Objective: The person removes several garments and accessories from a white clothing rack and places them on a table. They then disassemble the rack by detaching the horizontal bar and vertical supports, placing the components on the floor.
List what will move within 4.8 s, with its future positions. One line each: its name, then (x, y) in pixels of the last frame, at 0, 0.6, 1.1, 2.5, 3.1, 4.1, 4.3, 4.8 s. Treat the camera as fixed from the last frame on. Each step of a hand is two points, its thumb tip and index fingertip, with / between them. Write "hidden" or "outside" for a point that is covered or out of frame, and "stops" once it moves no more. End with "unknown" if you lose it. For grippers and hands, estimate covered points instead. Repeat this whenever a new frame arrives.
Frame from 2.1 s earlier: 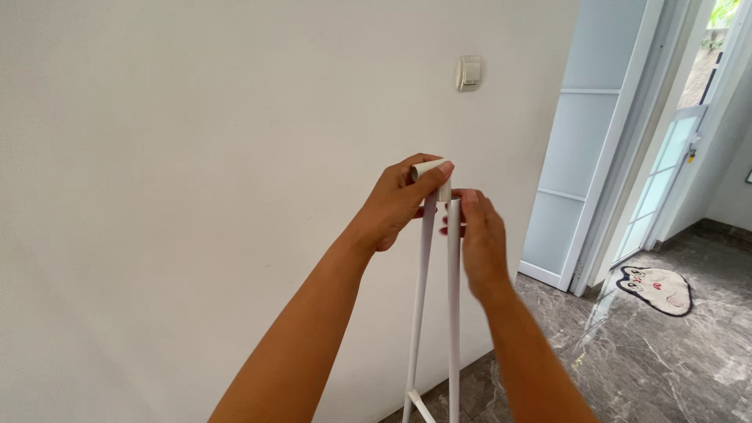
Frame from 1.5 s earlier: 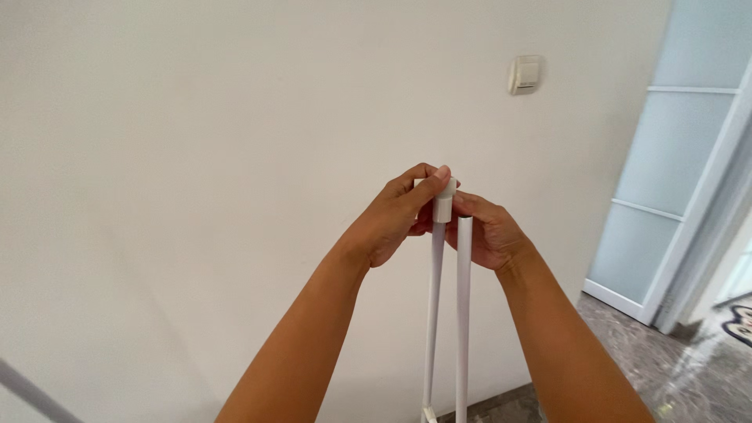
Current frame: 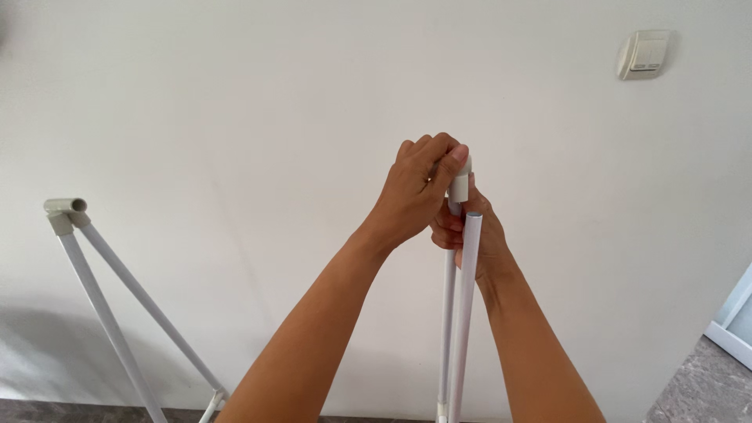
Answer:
white plastic three-way connector: (456, 174) (455, 174) (460, 177) (399, 242) (202, 247) (185, 265) (190, 265) (195, 265)
left hand: (462, 150)/(465, 172) (459, 148)/(461, 169) (465, 148)/(464, 169) (389, 216)/(405, 237) (198, 218)/(212, 228) (207, 243)/(196, 261) (211, 242)/(201, 259) (217, 241)/(209, 251)
right hand: (471, 166)/(449, 203) (474, 169)/(451, 211) (457, 188)/(449, 206) (488, 185)/(468, 178) (273, 213)/(264, 214) (210, 193)/(186, 208) (211, 193)/(195, 210) (217, 188)/(193, 202)

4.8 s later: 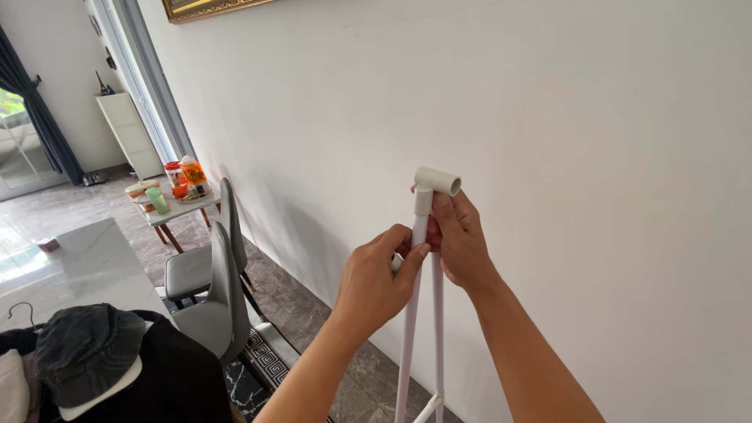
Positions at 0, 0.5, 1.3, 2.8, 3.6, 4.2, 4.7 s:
white plastic three-way connector: (397, 262) (389, 206) (387, 200) (371, 199) (375, 210) (373, 254) (381, 267)
left hand: (425, 247)/(414, 253) (437, 204)/(422, 169) (423, 194)/(418, 203) (389, 192)/(408, 197) (418, 217)/(426, 194) (408, 241)/(398, 243) (410, 245)/(419, 256)
right hand: (444, 190)/(416, 197) (449, 197)/(419, 209) (438, 227)/(447, 222) (428, 215)/(421, 209) (434, 208)/(415, 224) (430, 203)/(402, 203) (422, 195)/(404, 185)

